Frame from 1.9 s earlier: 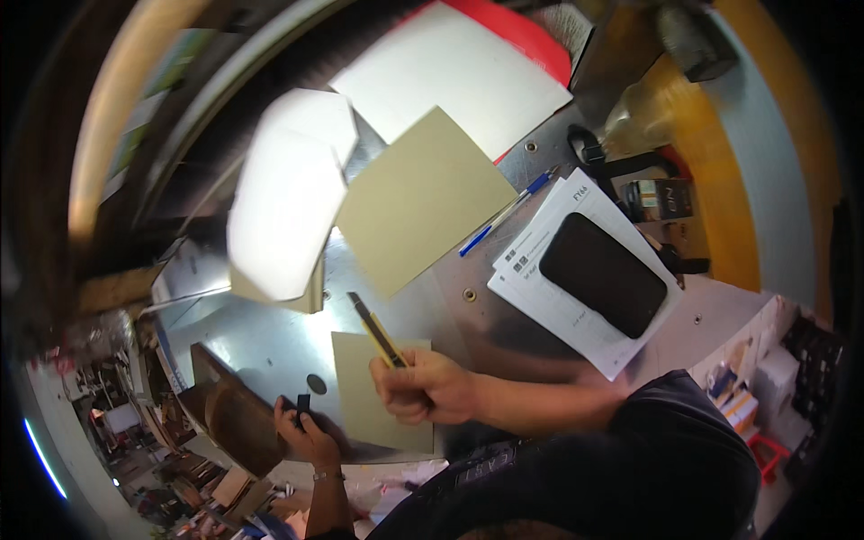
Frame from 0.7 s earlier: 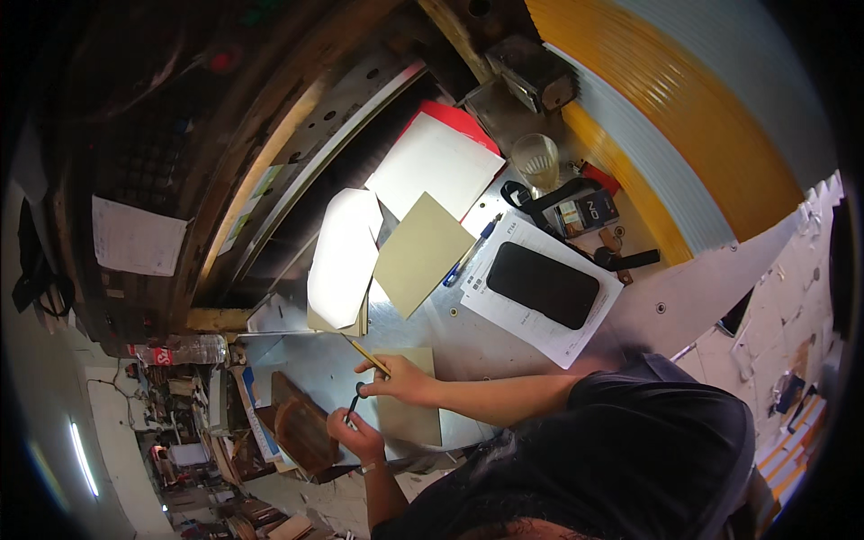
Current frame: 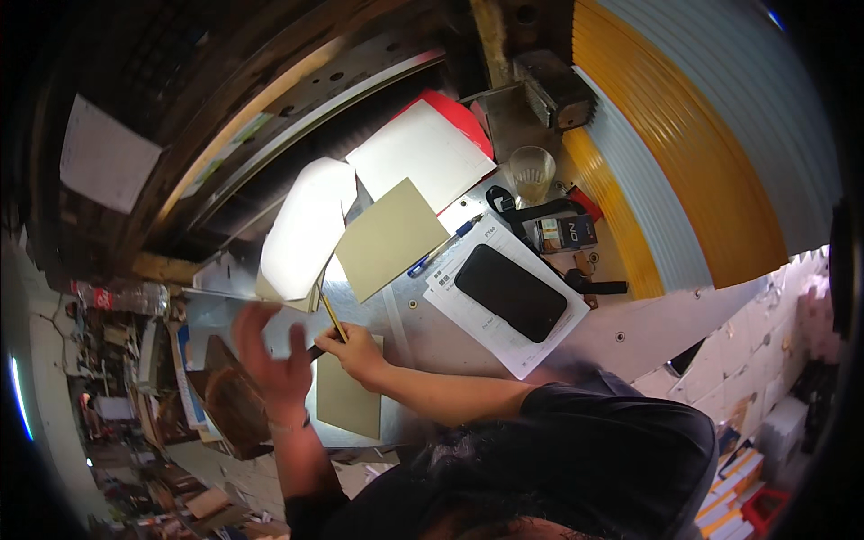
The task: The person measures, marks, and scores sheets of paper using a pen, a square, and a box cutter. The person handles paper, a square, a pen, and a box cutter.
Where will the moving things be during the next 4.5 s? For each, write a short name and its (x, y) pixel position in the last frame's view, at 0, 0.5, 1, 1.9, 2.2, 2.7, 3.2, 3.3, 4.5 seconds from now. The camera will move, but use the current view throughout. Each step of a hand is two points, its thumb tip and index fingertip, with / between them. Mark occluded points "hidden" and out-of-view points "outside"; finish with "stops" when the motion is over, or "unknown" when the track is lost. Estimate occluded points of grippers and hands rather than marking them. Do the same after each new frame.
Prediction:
yellow box cutter: (333, 319) hidden hidden hidden (411, 246) (497, 306) stops
short dark metal square ruler: (316, 351) (296, 372) (294, 374) (346, 292) (371, 256) (455, 313) (459, 307) stops
white paper sheet with ruled lines: (420, 154) (408, 154) (401, 152) (309, 382) (345, 404) (349, 397) (362, 371) (369, 365) (352, 347)
left hand: (297, 325)/(275, 305) (473, 196)/(447, 144) (454, 182)/(448, 157) (315, 454)/(305, 451) (364, 450)/(352, 448) (369, 440)/(345, 432) (418, 414)/(398, 396) (444, 407)/(414, 379) (425, 374)/(386, 344)
right hand: (316, 337)/(324, 344) (330, 365)/(333, 367) (323, 360)/(328, 363) (347, 280)/(352, 287) (397, 266)/(403, 269) (481, 326)/(484, 324) (488, 321)/(485, 319) stops

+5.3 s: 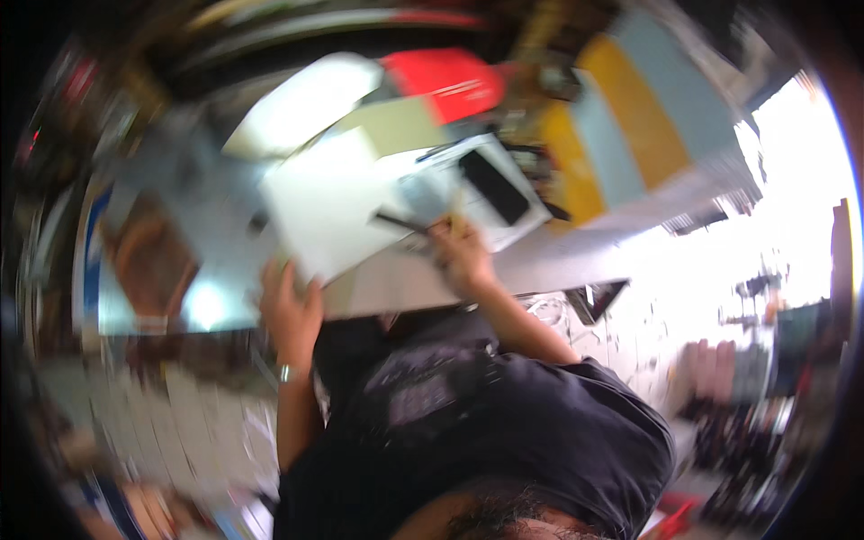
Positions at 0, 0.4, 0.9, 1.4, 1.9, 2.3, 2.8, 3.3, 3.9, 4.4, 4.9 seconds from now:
yellow box cutter: (455, 220) (429, 213) (411, 225) (361, 263) (348, 284) (358, 277) stops
short dark metal square ruler: (402, 223) (381, 229) (369, 236) (327, 284) (323, 291) stops
left hand: (313, 284)/(290, 264) (290, 288)/(271, 267) (290, 293)/(270, 273) (294, 293)/(278, 267) (308, 292)/(283, 273) (328, 303)/(303, 289) stops
right hand: (431, 225)/(434, 228) (406, 231)/(407, 229) (392, 240)/(393, 235) (352, 285)/(353, 278) (348, 298)/(345, 278) (365, 287)/(351, 268) stops

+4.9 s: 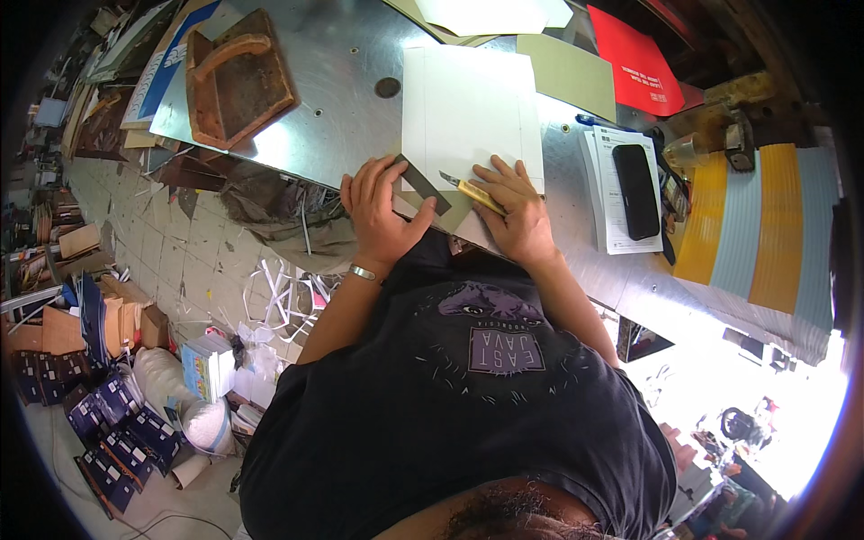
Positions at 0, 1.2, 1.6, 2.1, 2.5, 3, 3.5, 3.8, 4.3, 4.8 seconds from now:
yellow box cutter: (477, 193) (478, 192) (477, 192) (476, 192) (475, 191) (476, 191) (477, 190) (479, 191) (496, 185) (455, 174)
left hand: (428, 200)/(403, 166) (430, 200)/(404, 165) (433, 218)/(406, 178) (437, 211)/(385, 164) (435, 203)/(409, 175) (430, 201)/(414, 185) stops

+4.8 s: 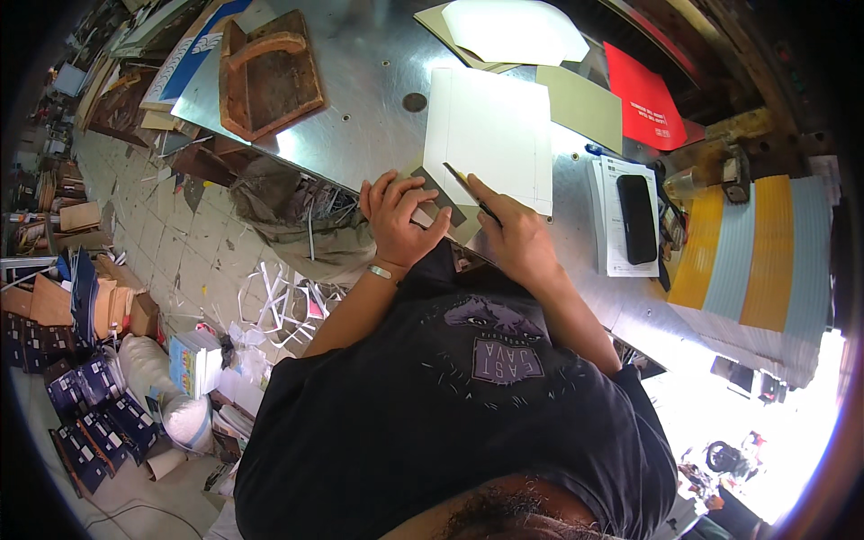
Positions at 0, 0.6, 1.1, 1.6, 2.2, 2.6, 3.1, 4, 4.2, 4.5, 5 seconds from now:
yellow box cutter: (470, 190) (470, 187) (494, 181) (487, 192) (486, 190) (486, 188) (457, 183) (449, 189) (449, 187) (450, 184) (463, 201)
right hand: (487, 217)/(476, 175) (483, 213)/(476, 173) (487, 218)/(480, 195) (479, 223)/(479, 210) (480, 221)/(479, 209) (480, 221)/(480, 210) (481, 216)/(469, 176) (463, 225)/(451, 181) (466, 226)/(453, 178) (472, 220)/(455, 177) (490, 231)/(469, 198)

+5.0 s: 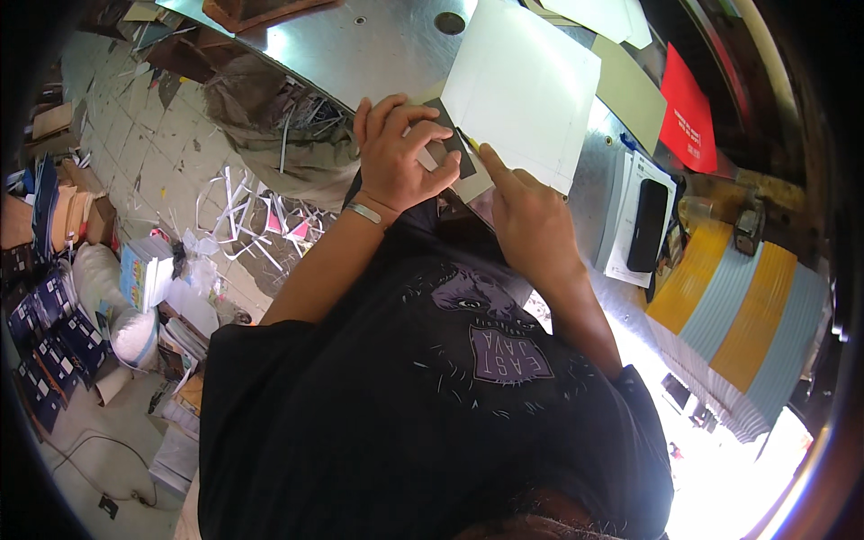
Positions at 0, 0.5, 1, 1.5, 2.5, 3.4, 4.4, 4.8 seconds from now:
yellow box cutter: (478, 150) (493, 182) (536, 141) (546, 142) (517, 188) (544, 188) (486, 186) (503, 158)
short dark metal square ruler: (451, 138) (449, 138) (439, 137) (434, 143) (370, 109) (385, 156) (354, 141) (384, 157)
white paper sheet with ruled lines: (521, 92) (521, 92) (524, 102) (532, 102) (518, 121) (469, 111) (477, 124) (506, 108)
small white triangular paper piece: hidden hidden hidden (456, 126) (395, 125) (367, 111) stops
left hand: (452, 153)/(443, 137) (448, 151)/(440, 135) (435, 151)/(435, 130) (439, 189)/(440, 135) (367, 127)/(368, 101) (387, 161)/(394, 138) (357, 147)/(364, 136) (397, 189)/(399, 173)
right hand: (500, 192)/(486, 148) (510, 222)/(503, 176) (514, 171)/(542, 135) (522, 170)/(552, 138) (509, 207)/(537, 174) (538, 202)/(544, 170) (491, 200)/(496, 162) (508, 178)/(516, 144)

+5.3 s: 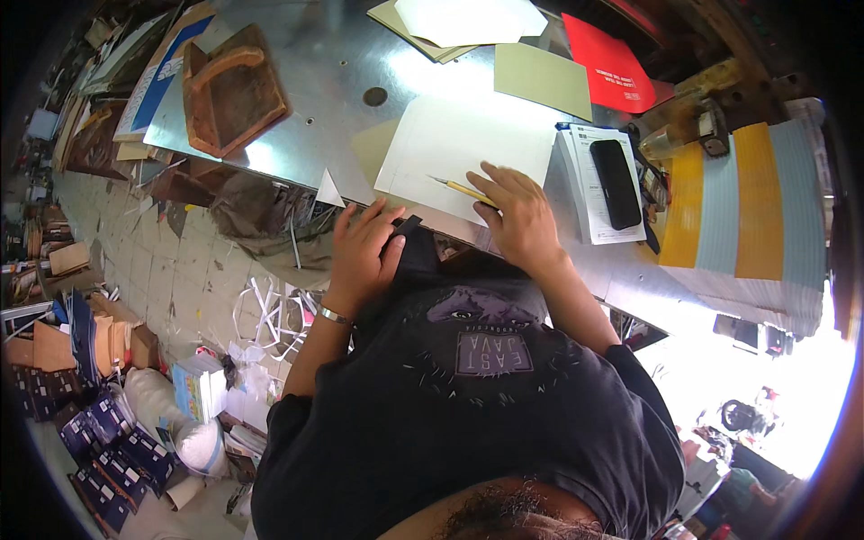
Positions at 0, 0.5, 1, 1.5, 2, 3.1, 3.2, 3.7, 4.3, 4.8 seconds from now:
yellow box cutter: (467, 192) (473, 190) (468, 188) (468, 188) (468, 188) (558, 172) (573, 168) (582, 168) (590, 182) (590, 182)
short dark metal square ruler: (401, 229) (366, 217) (384, 179) (390, 186) (394, 183) (387, 181) (386, 180) (387, 179) (385, 182) (395, 174)
blue ballpoint pen: (578, 127) (578, 127) (578, 127) (578, 127) (578, 127) (578, 127) (578, 127) (578, 127) (573, 126) (608, 75)
left hand: (397, 238)/(396, 225) (359, 225)/(364, 209) (376, 187)/(391, 167) (379, 190)/(386, 177) (398, 194)/(387, 164) (394, 191)/(375, 160) (393, 191)/(374, 160) (392, 190)/(373, 159) (391, 191)/(373, 160) (398, 184)/(380, 156)

